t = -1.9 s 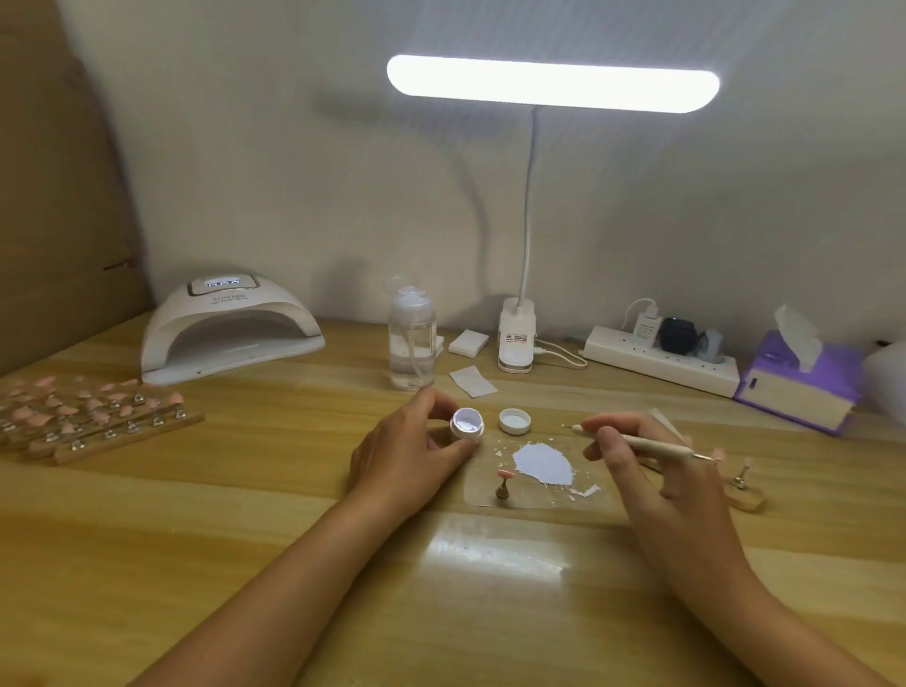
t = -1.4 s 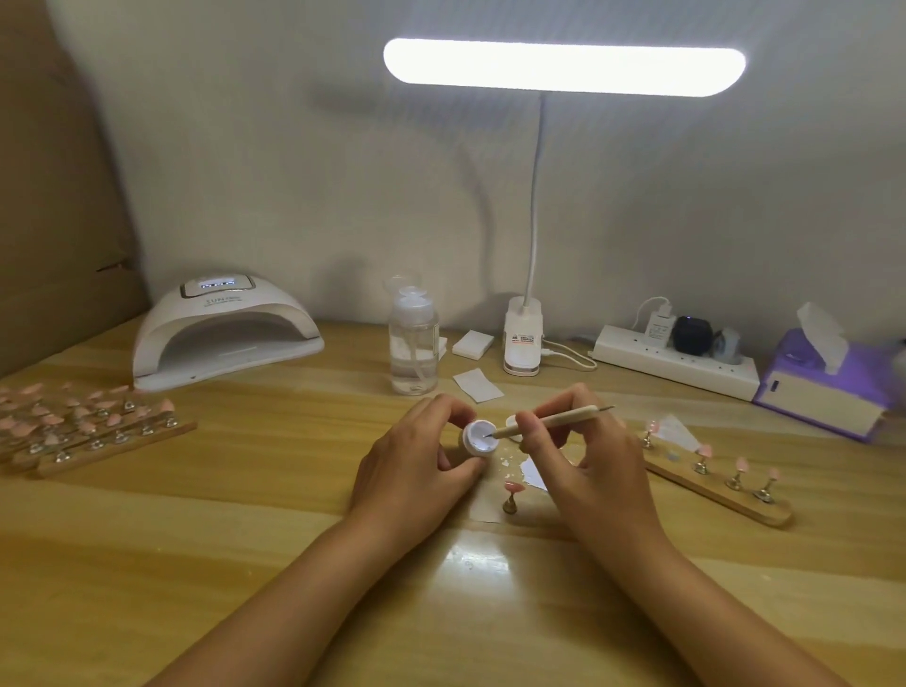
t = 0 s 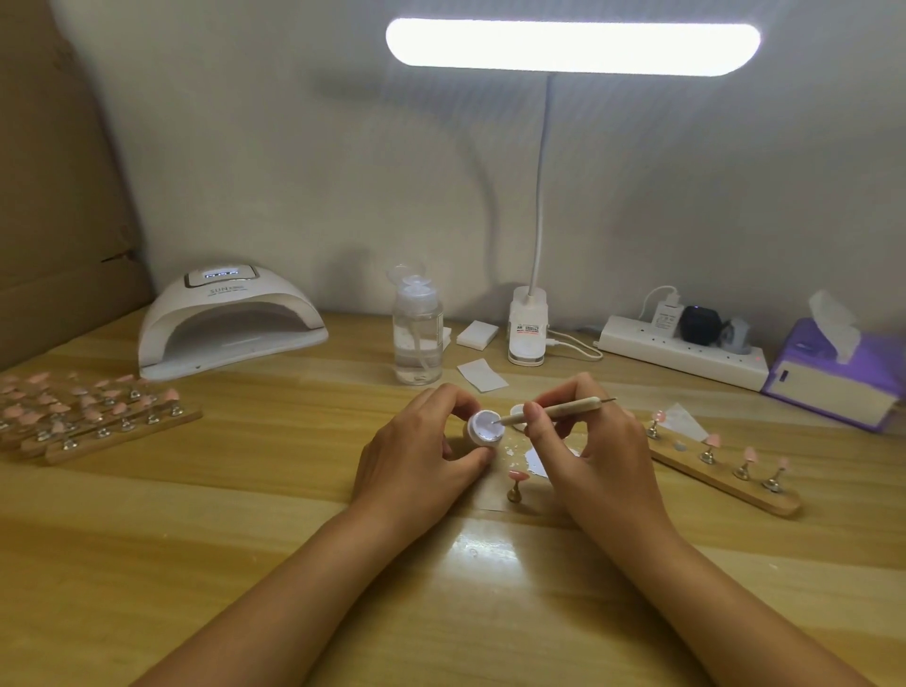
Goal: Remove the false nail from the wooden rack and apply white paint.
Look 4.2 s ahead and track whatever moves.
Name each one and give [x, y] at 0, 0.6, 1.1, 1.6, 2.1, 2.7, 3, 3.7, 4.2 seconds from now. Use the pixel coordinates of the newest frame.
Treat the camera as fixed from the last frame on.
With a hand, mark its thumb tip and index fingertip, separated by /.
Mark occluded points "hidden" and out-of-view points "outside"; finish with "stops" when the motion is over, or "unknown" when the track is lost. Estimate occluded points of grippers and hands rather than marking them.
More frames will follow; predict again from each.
cream dotting tool: [556, 412] [588, 401] [660, 449] [654, 452] [644, 468] [633, 468] [631, 467] [649, 466] [632, 467]
left hand: [493, 449]/[480, 417] [493, 441]/[476, 419] [508, 478]/[484, 462] [529, 489]/[527, 490] [528, 482]/[528, 480] [532, 488]/[525, 487] stops
right hand: [522, 410]/[530, 417] [555, 391]/[548, 388] [594, 405]/[590, 419] [569, 413]/[580, 444] [551, 444]/[575, 459] [550, 461]/[573, 472] [547, 460]/[572, 471] [562, 457]/[593, 475] [553, 465]/[576, 475]

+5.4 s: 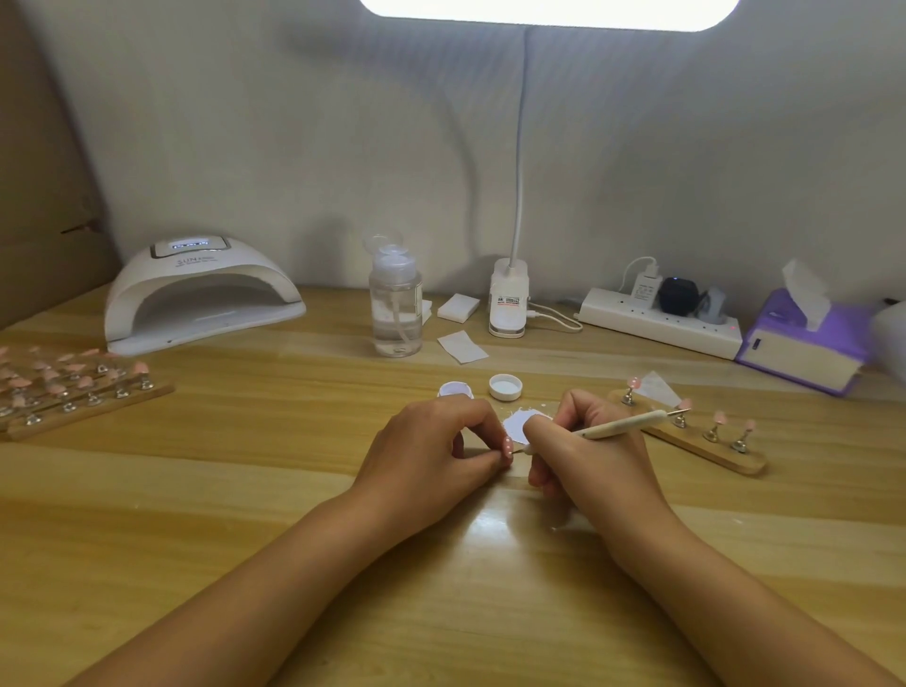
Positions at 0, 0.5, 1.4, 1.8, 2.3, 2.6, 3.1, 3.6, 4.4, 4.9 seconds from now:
cream dotting tool: [604, 429] [605, 429] [620, 451] [624, 440] [610, 440] stops
left hand: [508, 457]/[505, 449] [508, 457]/[503, 451] [509, 435]/[508, 430] [509, 451]/[505, 451] stops
right hand: [528, 433]/[556, 445] [529, 431]/[552, 443] [560, 380]/[558, 383] [540, 421]/[567, 436] [531, 436]/[558, 446] [528, 435]/[555, 445] [533, 433]/[561, 450] [527, 438]/[551, 451] [533, 429]/[556, 440] [530, 432]/[555, 445]

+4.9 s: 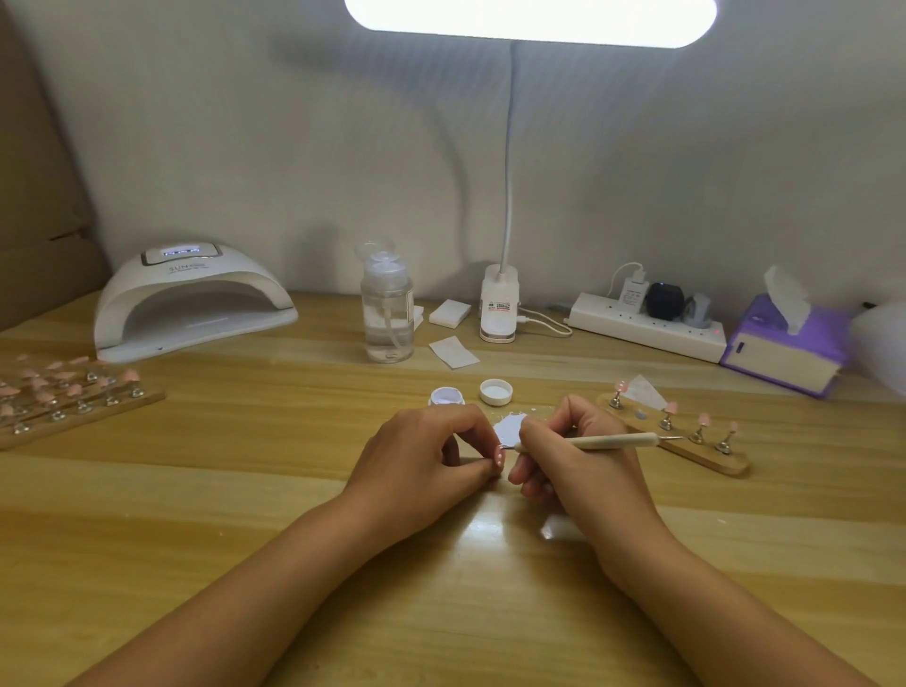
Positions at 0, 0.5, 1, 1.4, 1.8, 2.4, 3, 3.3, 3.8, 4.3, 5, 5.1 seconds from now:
cream dotting tool: [597, 442] [616, 431] [548, 448] [548, 451] [698, 377] [678, 411] [690, 425] [677, 423] [570, 457] [626, 429] [698, 424] [695, 425]
pink false nail on metal stand: [498, 458] [497, 436] [498, 423] [503, 421] [647, 352] [647, 398] [646, 405] [631, 392] [512, 439] [575, 398] [654, 399] [654, 399]
pink false nail on metal stand: [668, 415] [668, 415] [668, 415] [668, 415] [668, 415] [668, 415] [668, 415] [658, 402] [542, 440] [603, 404] [680, 411] [677, 412]
wooden nail rack: [675, 441] [675, 441] [675, 441] [675, 441] [675, 441] [675, 441] [677, 408] [670, 400] [547, 435] [600, 417] [693, 443] [693, 443]
left hand: [498, 461]/[498, 460] [503, 441]/[498, 437] [492, 429]/[508, 422] [494, 433]/[509, 423] [498, 423]/[490, 415] [499, 429]/[488, 441] [498, 435]/[487, 441] [503, 440]/[488, 434] [514, 465]/[520, 404] [513, 452]/[507, 381] [500, 458]/[499, 407] [502, 458]/[500, 408]
right hand: [520, 436]/[543, 448] [576, 373]/[567, 376] [492, 443]/[515, 389] [493, 439]/[518, 389] [631, 361]/[671, 331] [631, 407]/[659, 382] [630, 421]/[676, 382] [615, 428]/[655, 375] [518, 457]/[539, 409] [574, 432]/[602, 382] [664, 420]/[685, 388] [665, 426]/[678, 392]

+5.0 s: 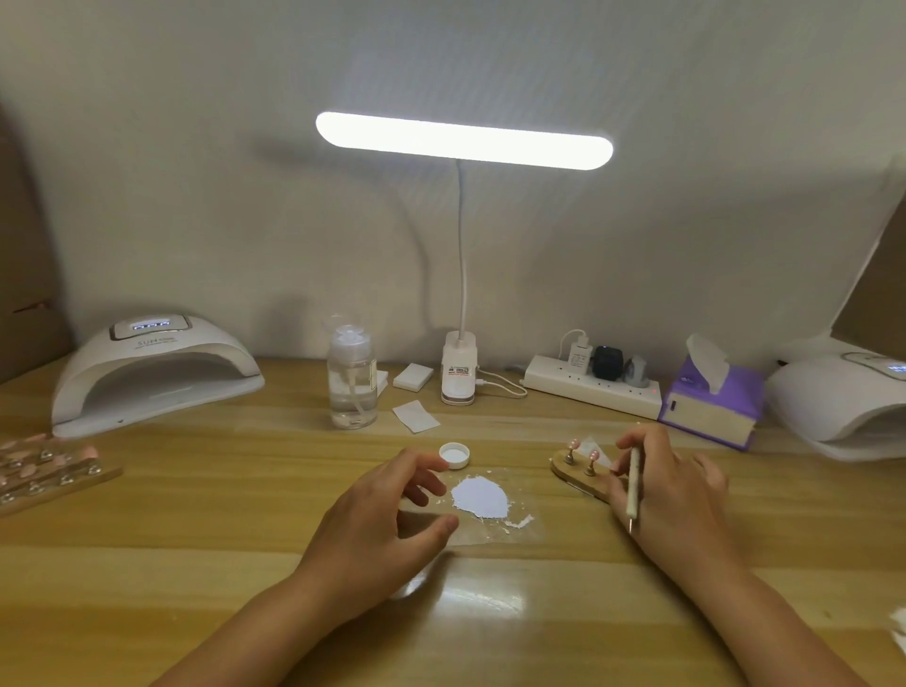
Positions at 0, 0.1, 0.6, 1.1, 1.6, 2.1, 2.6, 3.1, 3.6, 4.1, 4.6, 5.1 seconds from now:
cream dotting tool: [633, 482] [631, 482] [602, 474] [501, 518] [563, 476] [545, 490] [540, 494] [539, 494] [553, 485] [562, 485] [572, 485] [573, 484]
pink false nail on metal stand: [616, 470] [614, 471] [567, 457] [457, 507] [452, 495] [454, 505] [454, 509] [454, 508] [453, 499] [458, 497] [471, 512] [471, 513]
left hand: [454, 522]/[452, 473] [455, 522]/[453, 474] [460, 518]/[462, 486] [465, 524]/[469, 505] [460, 502]/[462, 505] [458, 511]/[462, 511] [457, 520]/[460, 517] [458, 519]/[460, 514] [463, 514]/[462, 504] [460, 509]/[467, 500] [470, 518]/[476, 511] [473, 517]/[477, 510]
right hand: [605, 478]/[619, 448] [606, 484]/[614, 452] [560, 472]/[578, 434] [456, 508]/[484, 472] [527, 440]/[523, 444] [507, 485]/[520, 500] [499, 480]/[513, 498] [497, 479]/[514, 498] [510, 470]/[523, 490] [512, 456]/[530, 473] [516, 477]/[534, 486] [499, 448]/[512, 472]

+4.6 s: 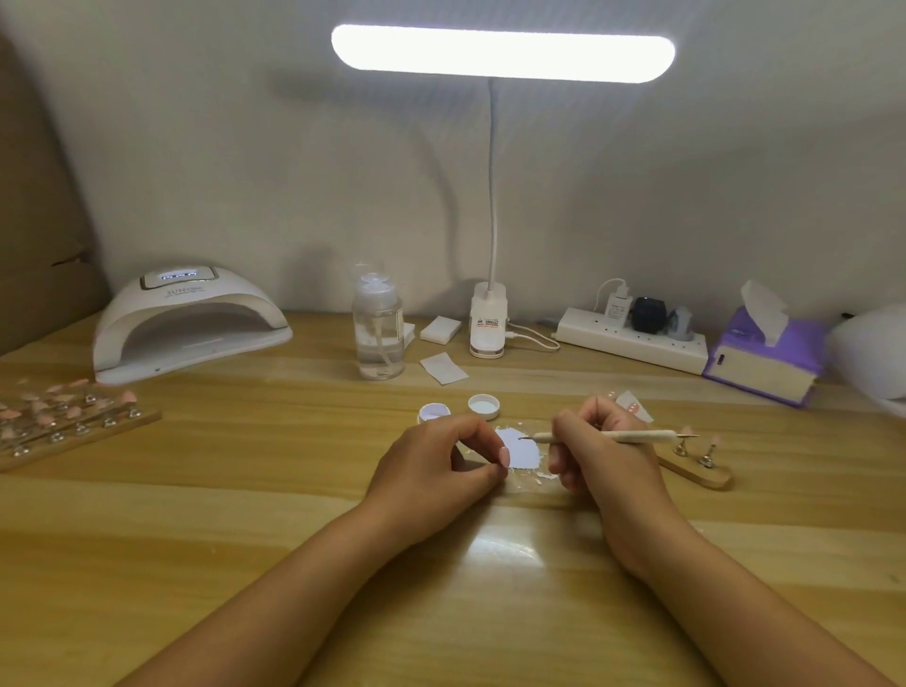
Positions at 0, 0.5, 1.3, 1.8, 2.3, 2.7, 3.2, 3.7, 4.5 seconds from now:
cream dotting tool: [612, 436] [614, 434] [593, 443] [594, 442] [598, 442] [614, 444] [596, 444] [594, 446] [611, 442]
right hand: [551, 427]/[570, 437] [533, 396]/[546, 422] [530, 440]/[551, 449] [531, 437]/[549, 449] [534, 429]/[555, 446] [530, 414]/[550, 431] [528, 442]/[551, 454] [526, 444]/[547, 454] [541, 442]/[570, 456]

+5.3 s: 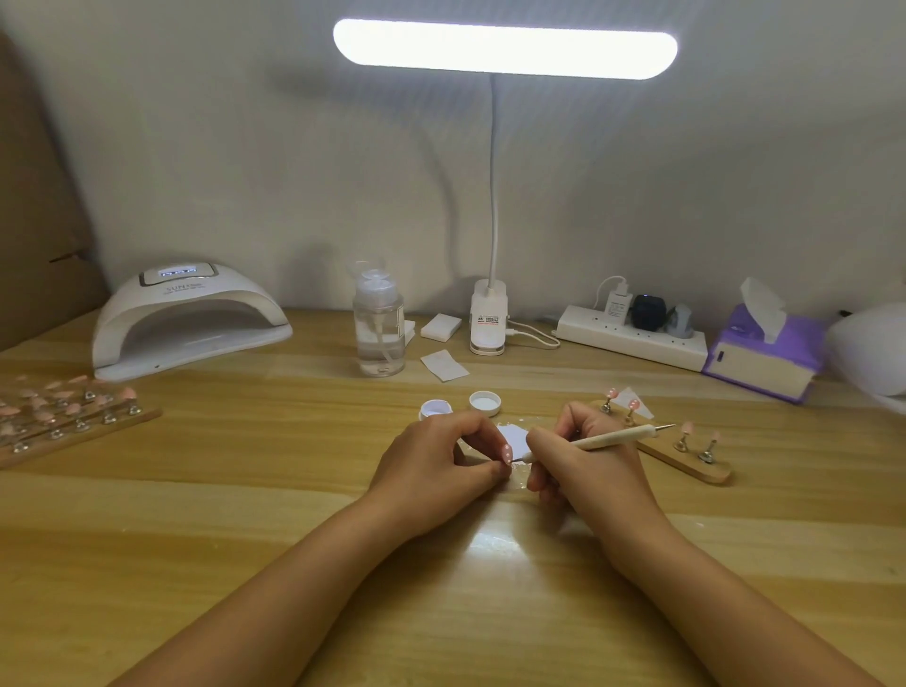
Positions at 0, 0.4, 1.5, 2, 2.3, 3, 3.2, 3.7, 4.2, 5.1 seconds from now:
cream dotting tool: [595, 442] [594, 442] [562, 455] [569, 456] [568, 452] [717, 420] [714, 428] [711, 433] [715, 441] [690, 427]
pink false nail on metal stand: [507, 455] [506, 455] [510, 429] [514, 425] [514, 426] [670, 394] [667, 409] [660, 419] stops
left hand: [507, 466]/[507, 458] [507, 465]/[508, 459] [504, 440]/[516, 432] [507, 438]/[519, 426] [508, 438]/[519, 428] [509, 442]/[510, 439] [511, 444]/[510, 441] stops
right hand: [529, 445]/[552, 453] [531, 445]/[554, 453] [507, 456]/[513, 428] [510, 446]/[518, 423] [511, 446]/[519, 426] [659, 403]/[671, 401] [658, 412]/[669, 410] [649, 427]/[678, 417] [669, 436]/[689, 435] [649, 431]/[673, 398]

